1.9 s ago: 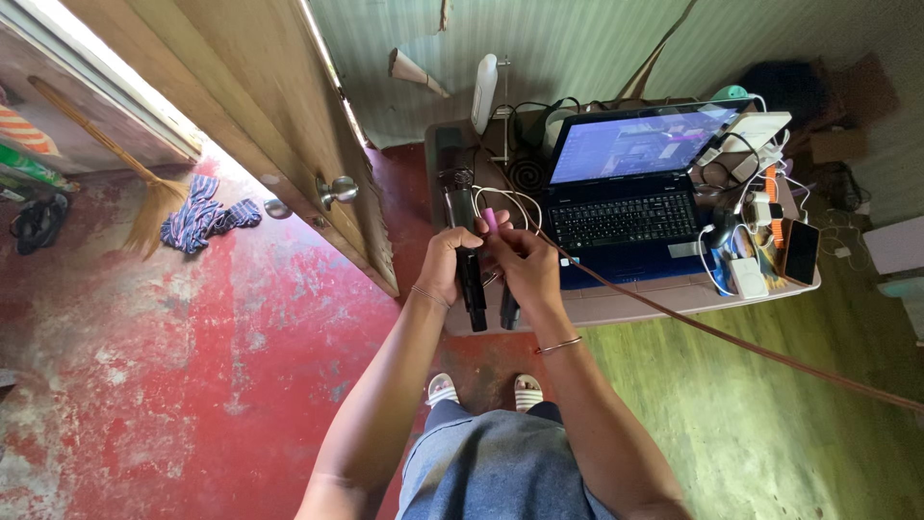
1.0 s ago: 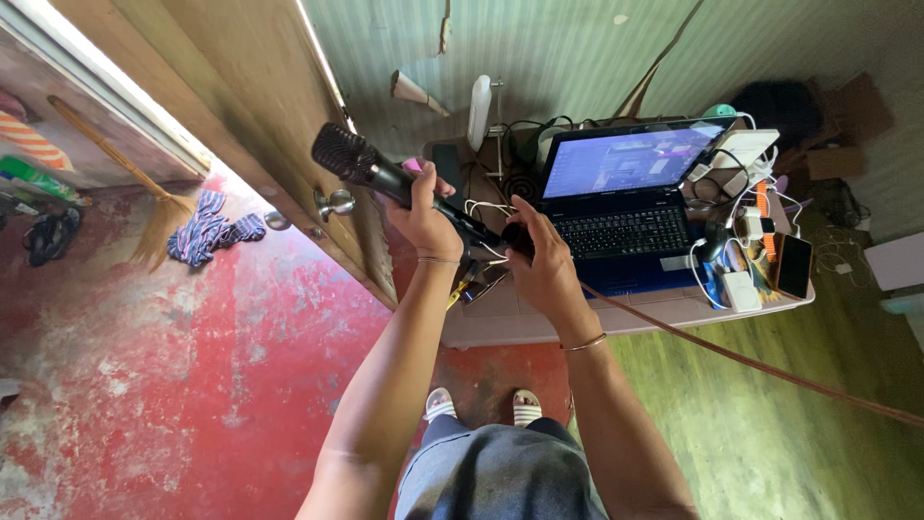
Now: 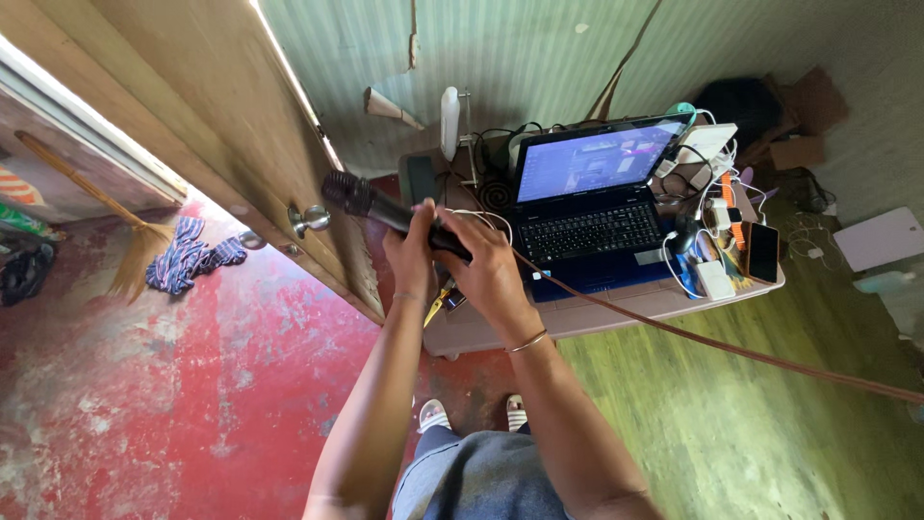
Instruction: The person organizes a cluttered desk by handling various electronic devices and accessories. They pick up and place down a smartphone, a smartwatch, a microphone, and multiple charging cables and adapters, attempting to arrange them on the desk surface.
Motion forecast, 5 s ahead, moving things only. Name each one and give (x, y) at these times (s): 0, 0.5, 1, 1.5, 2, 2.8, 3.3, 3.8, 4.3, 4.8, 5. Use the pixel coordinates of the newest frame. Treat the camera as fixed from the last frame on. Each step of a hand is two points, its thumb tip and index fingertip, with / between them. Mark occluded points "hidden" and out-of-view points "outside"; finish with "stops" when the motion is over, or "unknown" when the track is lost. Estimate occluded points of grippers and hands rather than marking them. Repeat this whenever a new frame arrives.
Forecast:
black wireless microphone: (397, 217) (401, 231) (413, 228) (415, 237) (435, 232) (496, 236) (500, 261) (478, 269) (492, 277) (501, 282) (506, 275)
black microphone battery cover: (452, 243) (454, 254) (462, 259) (470, 265) (487, 260) hidden hidden hidden hidden hidden hidden
left hand: (425, 202)/(427, 208) (426, 214)/(428, 220) (435, 215)/(443, 228) (428, 217)/(437, 231) (455, 215)/(457, 227) (515, 220)/(514, 231) (514, 242)/(514, 255) (498, 259)/(497, 269) (504, 264)/(501, 270) (510, 284)/(500, 300) (481, 296)/(486, 288)
right hand: (439, 253)/(442, 206) (457, 272)/(458, 228) (478, 244)/(466, 244) (464, 265)/(476, 247) (503, 265)/(508, 239) (544, 280)/(548, 250) (538, 302)/(545, 267) (514, 307)/(519, 289) (521, 303)/(524, 291) (509, 316)/(515, 297) (509, 310)/(518, 294)

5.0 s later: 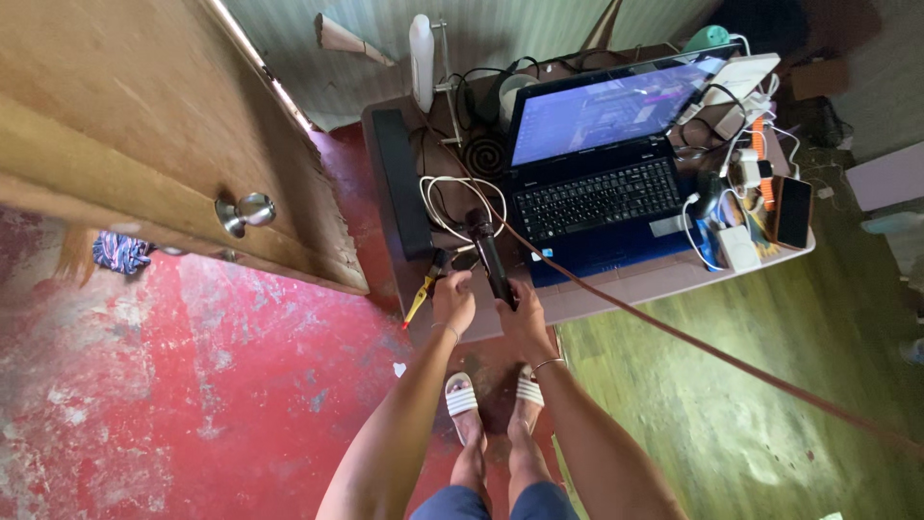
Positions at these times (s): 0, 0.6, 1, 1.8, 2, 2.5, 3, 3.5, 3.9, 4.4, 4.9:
black wireless microphone: (492, 260) (478, 237) (475, 234) (471, 237) (469, 250) stops
left hand: (464, 284)/(468, 273) (447, 290)/(448, 279) (456, 290)/(457, 280) (454, 240)/(444, 234) (454, 250)/(447, 235) (466, 285)/(458, 276) (570, 350)/(564, 339) (717, 382)/(696, 346) (755, 334)/(734, 293) (747, 260)/(713, 225) (750, 240)/(712, 212)
right hand: (496, 301)/(506, 281) (477, 277)/(489, 260) (476, 275)/(488, 256) (486, 288)/(496, 275) (500, 291)/(505, 279) (529, 300)/(534, 289) (613, 351)/(611, 343) (763, 374)/(756, 361) (792, 341)/(786, 320) (798, 276)/(795, 253) (744, 248)/(752, 218)

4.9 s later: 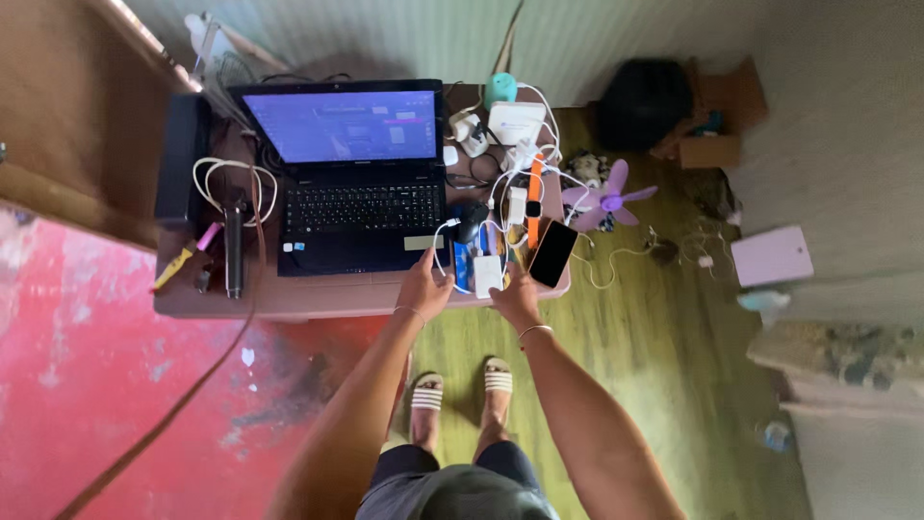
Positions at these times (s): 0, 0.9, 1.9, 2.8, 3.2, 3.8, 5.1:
white power bank: (488, 274) (475, 270) (481, 256) (471, 249) (479, 235) (467, 227) (477, 198)
small white handheld fan: (515, 207) (515, 207) (515, 207) (515, 207) (515, 207) (498, 212) (543, 160)
left hand: (451, 276)/(429, 247) (455, 283)/(438, 270) (489, 267)/(460, 252) (463, 261)/(461, 246) (468, 231)/(463, 222) (447, 220)/(449, 221) (478, 191)/(463, 181)
right hand: (491, 291)/(508, 265) (464, 286)/(484, 247) (485, 258)/(478, 262) (514, 256)/(509, 251) (516, 230)/(507, 232) (493, 216)/(495, 220) (524, 184)/(523, 171)

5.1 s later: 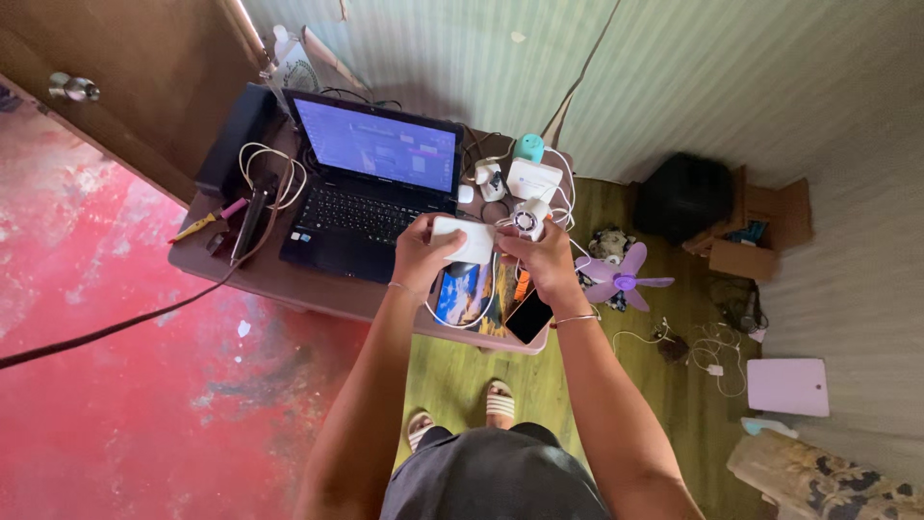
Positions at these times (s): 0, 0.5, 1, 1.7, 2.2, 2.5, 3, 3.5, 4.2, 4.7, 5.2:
white power bank: (462, 240) (455, 202) (451, 203) (450, 207) (463, 209) (454, 218) (410, 234) (469, 291) (467, 295) (462, 301) (462, 307)
small white handheld fan: (528, 221) (520, 207) (527, 213) (565, 225) (534, 221) (519, 227) (572, 241) (578, 239) (566, 211) (568, 202) (516, 218)
short white charging cable: hidden hidden hidden (513, 249) (507, 224) (498, 227) (538, 288) (553, 291) (540, 269) (534, 279) (491, 269)
left hand: (463, 234)/(454, 222) (451, 199)/(436, 185) (456, 205)/(442, 183) (456, 218)/(442, 198) (465, 218)/(456, 200) (460, 218)/(450, 202) (418, 234)/(406, 226) (461, 291)/(455, 272) (461, 305)/(453, 291) (467, 308)/(450, 291) (476, 266)/(452, 251)
right hand: (504, 239)/(508, 226) (494, 209)/(496, 206) (494, 222)/(504, 214) (527, 223)/(522, 209) (501, 229)/(512, 213) (489, 234)/(499, 224) (539, 249)/(548, 243) (551, 259)/(557, 252) (541, 239)/(548, 236) (538, 226)/(546, 227) (500, 236)/(503, 234)

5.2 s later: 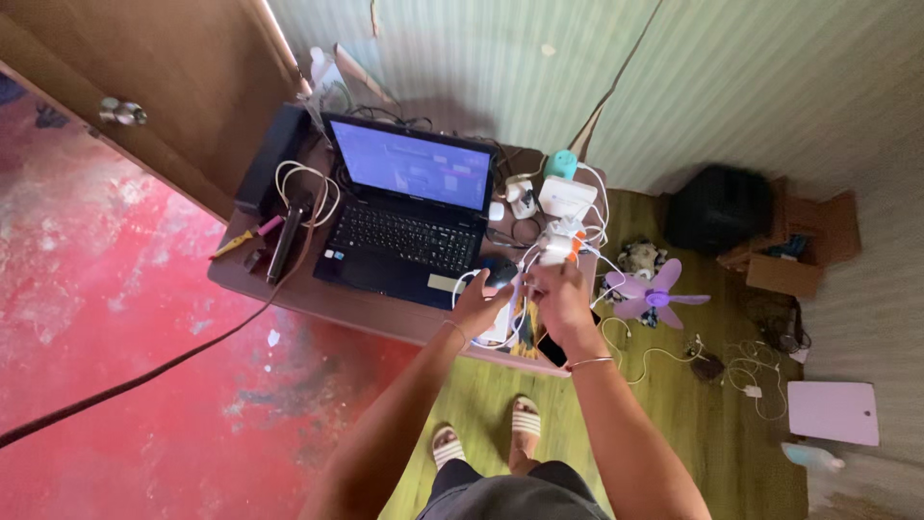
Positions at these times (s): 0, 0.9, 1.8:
small white handheld fan: (556, 251) (460, 263) (522, 280)
short white charging cable: (525, 296) hidden (561, 309)
left hand: (510, 290)/(484, 273) (478, 263)/(487, 268) (537, 291)/(522, 291)
right hand: (536, 263)/(539, 260) (475, 309)/(488, 270) (608, 303)/(603, 294)

